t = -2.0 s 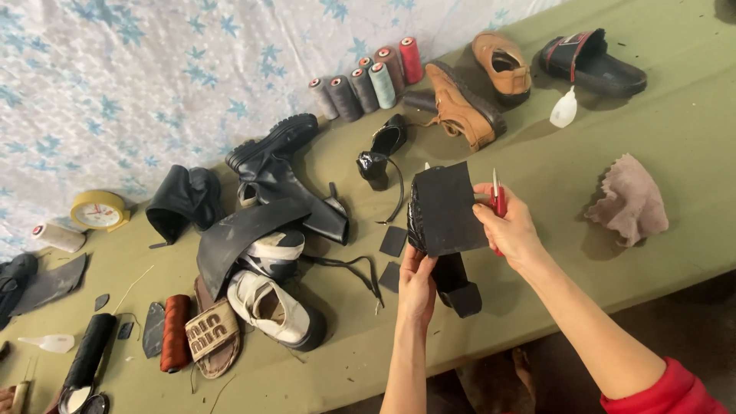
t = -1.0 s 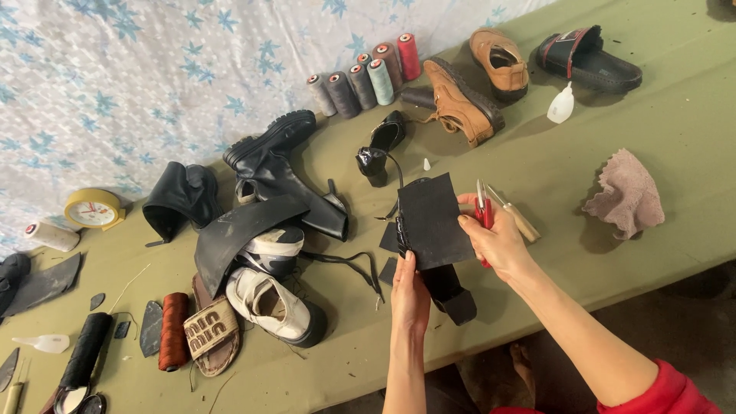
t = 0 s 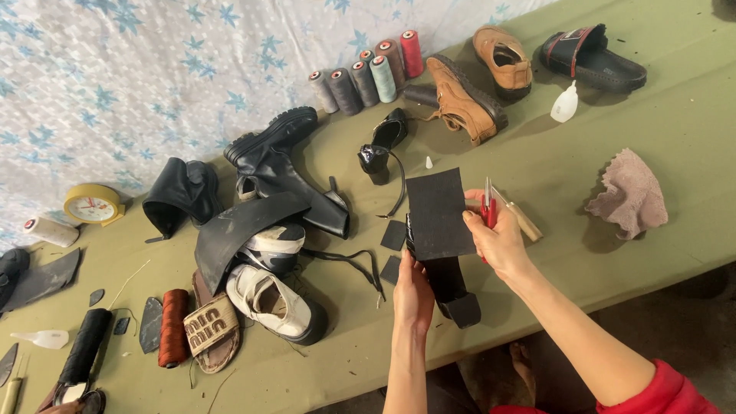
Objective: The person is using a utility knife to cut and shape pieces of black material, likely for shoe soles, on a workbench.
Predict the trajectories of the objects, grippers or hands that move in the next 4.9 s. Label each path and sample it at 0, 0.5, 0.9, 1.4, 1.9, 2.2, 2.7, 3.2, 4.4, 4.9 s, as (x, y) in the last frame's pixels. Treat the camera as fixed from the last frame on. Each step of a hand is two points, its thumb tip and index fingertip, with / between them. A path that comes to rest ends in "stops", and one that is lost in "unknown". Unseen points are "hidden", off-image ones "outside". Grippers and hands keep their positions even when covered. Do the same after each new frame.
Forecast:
black rubber sole sheet: (439, 214) (439, 215) (438, 216) (437, 216) (440, 219) (434, 225) (423, 243) (421, 237) (410, 227) (413, 223)
black block-heel sandal: (440, 266) (440, 266) (440, 266) (441, 267) (435, 266) (433, 257) (424, 266) (432, 272) (440, 267) (437, 266)
red-handled thread snips: (489, 212) (487, 213) (485, 211) (483, 210) (489, 211) (482, 216) (470, 233) (468, 223) (469, 230) (467, 223)
left hand: (407, 251)/(421, 238) (422, 258)/(417, 240) (421, 257)/(417, 239) (421, 260)/(416, 241) (418, 261)/(419, 233) (409, 252)/(401, 231) (421, 229)/(411, 207) (416, 220)/(412, 228) (391, 207)/(394, 216) (398, 199)/(395, 206)
right hand: (467, 214)/(466, 198) (467, 217)/(467, 201) (462, 217)/(462, 200) (463, 216)/(464, 199) (463, 217)/(489, 231) (460, 222)/(453, 215) (452, 242)/(441, 222) (447, 232)/(436, 212) (444, 243)/(448, 220) (447, 231)/(448, 220)

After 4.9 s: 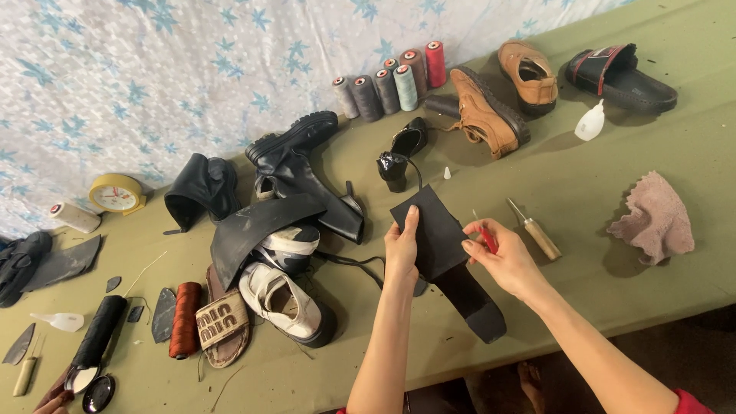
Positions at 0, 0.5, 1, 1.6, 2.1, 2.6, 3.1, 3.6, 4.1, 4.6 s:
black rubber sole sheet: (430, 233) (434, 233) (435, 233) (433, 241) (435, 243) (434, 242) (434, 247) (436, 256) (472, 284) (473, 288)
black block-heel sandal: (453, 278) (456, 278) (457, 279) (466, 282) (462, 288) (463, 286) (462, 288) (462, 290) (425, 254) (416, 259)
red-handled thread snips: (486, 237) (487, 241) (489, 245) (494, 250) (488, 245) (485, 248) (486, 250) (495, 255) (505, 240) (494, 249)
left hand: (417, 208)/(413, 215) (413, 218)/(414, 229) (426, 209)/(427, 220) (424, 222)/(428, 233) (424, 229)/(430, 239) (421, 234)/(429, 236) (419, 237)/(424, 238) (451, 239)/(435, 237) (435, 278)/(461, 257) (451, 284)/(464, 270)
right hand: (465, 243)/(466, 233) (465, 249)/(467, 233) (468, 249)/(470, 234) (471, 261)/(473, 232) (463, 251)/(462, 228) (460, 236)/(465, 232) (457, 238)/(464, 221) (462, 250)/(463, 230) (481, 254)/(469, 231) (479, 269)/(463, 247)

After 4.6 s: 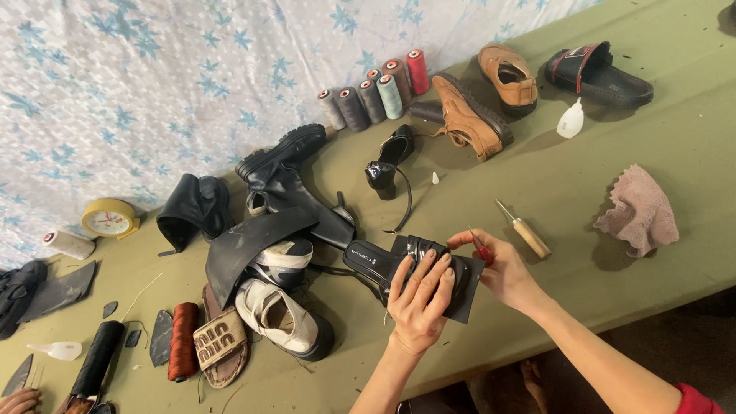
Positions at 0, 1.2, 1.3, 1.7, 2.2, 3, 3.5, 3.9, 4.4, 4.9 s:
black rubber sole sheet: (462, 290) (420, 261) (421, 262) (422, 261) (422, 260) (425, 258) (433, 259) stops
black block-heel sandal: (403, 266) (431, 309) (434, 310) (435, 309) (436, 308) (437, 306) (441, 307) stops
red-handled thread snips: (482, 250) (461, 242) (460, 241) (464, 239) (462, 238) (457, 235) stops
left hand: (439, 288)/(451, 274) (435, 241)/(426, 242) (436, 240)/(428, 242) (437, 240)/(429, 241) (435, 239)/(427, 240) (439, 237)/(432, 237) (449, 237)/(439, 238) stops
right hand: (469, 271)/(452, 250) (455, 250)/(450, 250) (450, 249)/(454, 252) (453, 246)/(474, 257) (449, 246)/(474, 257) (453, 241)/(476, 261) (453, 236)/(478, 249) (453, 237)/(481, 251) (460, 238)/(485, 255) (455, 236)/(479, 250)

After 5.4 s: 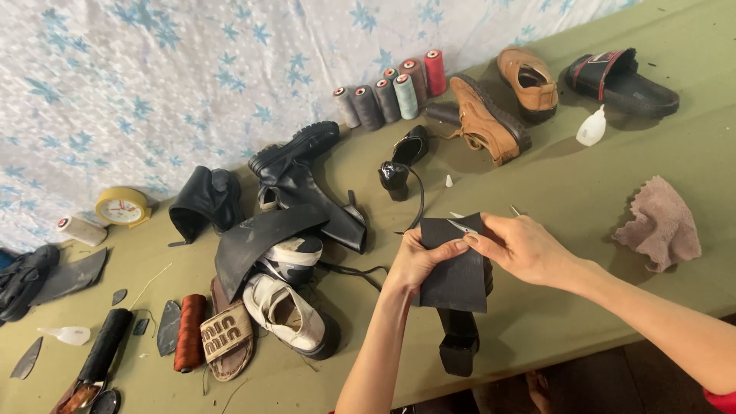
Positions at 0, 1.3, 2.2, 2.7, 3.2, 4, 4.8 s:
black rubber sole sheet: (453, 263) (452, 266) (447, 278) (452, 279) (452, 274) (457, 270) (464, 258)
red-handled thread snips: (474, 231) (473, 218) (491, 232) (488, 233) (495, 234) (492, 230) (504, 221)
left hand: (474, 241)/(462, 239) (474, 243)/(463, 240) (463, 255)/(454, 252) (469, 256)/(459, 256) (467, 248)/(451, 248) (476, 245)/(461, 240) (439, 232)/(436, 230)
right hand: (472, 235)/(500, 250) (468, 229)/(504, 251) (475, 253)/(470, 238) (473, 248)/(469, 243) (478, 251)/(472, 242) (471, 241)/(472, 237) (483, 232)/(486, 233)

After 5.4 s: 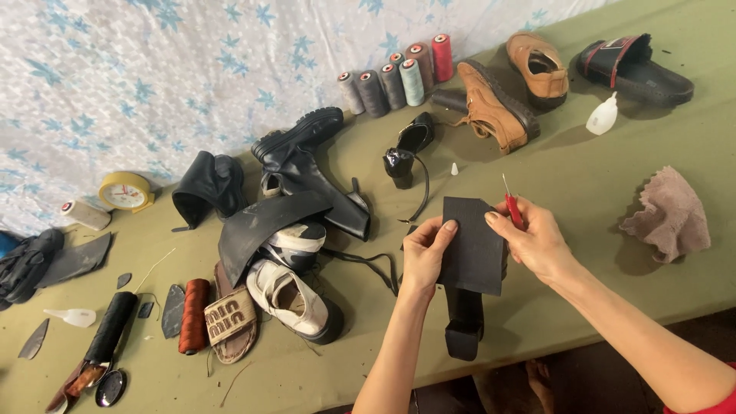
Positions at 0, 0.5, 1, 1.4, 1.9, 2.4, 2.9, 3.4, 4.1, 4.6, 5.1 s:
black rubber sole sheet: (473, 246) (482, 251) (471, 235) (460, 239) (445, 247) (432, 250) (434, 255) (422, 248) (410, 246) stops
black block-heel sandal: (465, 297) (448, 292) (383, 248) (414, 235) (398, 229) (387, 223) (393, 221) (375, 223) (363, 238) (365, 241) (375, 247)
red-handled thread snips: (513, 210) (509, 202) (519, 223) (518, 239) (506, 261) (509, 259) (492, 253) (511, 242) (483, 260) stops
left hand: (456, 222)/(456, 221) (478, 224)/(475, 220) (467, 207)/(459, 172) (473, 266)/(480, 256) (456, 244)/(441, 235) (449, 250)/(423, 233) (459, 264)/(439, 239) (433, 247)/(409, 233) (418, 240)/(401, 235) (419, 240)/(408, 235) (418, 241)/(421, 241)
right hand: (491, 220)/(495, 220) (491, 223)/(496, 218) (486, 219)/(501, 232) (488, 233)/(497, 246) (476, 250)/(486, 267) (478, 250)/(481, 253) (473, 254)/(472, 246) (492, 241)/(486, 235) (454, 257)/(460, 270) (452, 258)/(455, 262) (445, 265)/(451, 263)

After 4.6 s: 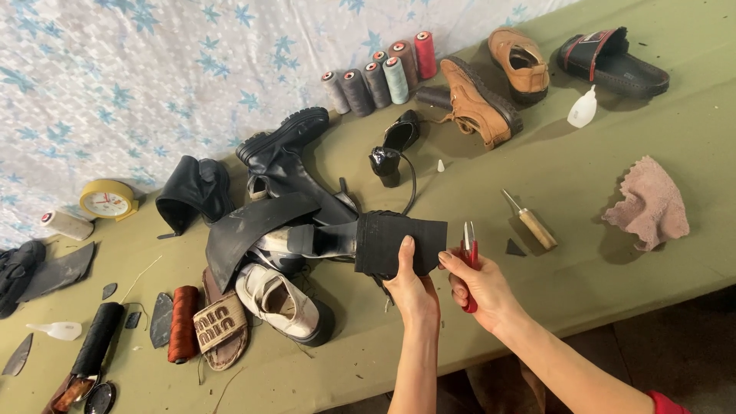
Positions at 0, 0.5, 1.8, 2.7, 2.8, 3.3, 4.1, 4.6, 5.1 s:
black rubber sole sheet: (400, 245) (400, 244) (419, 248) (427, 252) (425, 251) (419, 248) (396, 251) (385, 249) (393, 246)
black block-heel sandal: (353, 240) (363, 245) (381, 244) (388, 246) (385, 245) (366, 241) (349, 262) (342, 261) (348, 258)
red-handled thread snips: (469, 254) (466, 256) (475, 260) (481, 265) (480, 263) (487, 259) (460, 283) (448, 280) (446, 275)
left hand: (407, 236)/(396, 233) (406, 238)/(410, 238) (423, 242)/(424, 245) (429, 249)/(425, 252) (425, 247)/(424, 249) (423, 244)/(408, 236) (397, 247)/(391, 244) (386, 246)/(384, 248) (391, 241)/(411, 259)
right hand: (441, 253)/(444, 257) (434, 261)/(439, 258) (448, 263)/(451, 265) (456, 268)/(467, 275) (455, 267)/(468, 274) (464, 258)/(471, 268) (458, 262)/(432, 263) (443, 274)/(433, 281) (437, 268)/(430, 281)

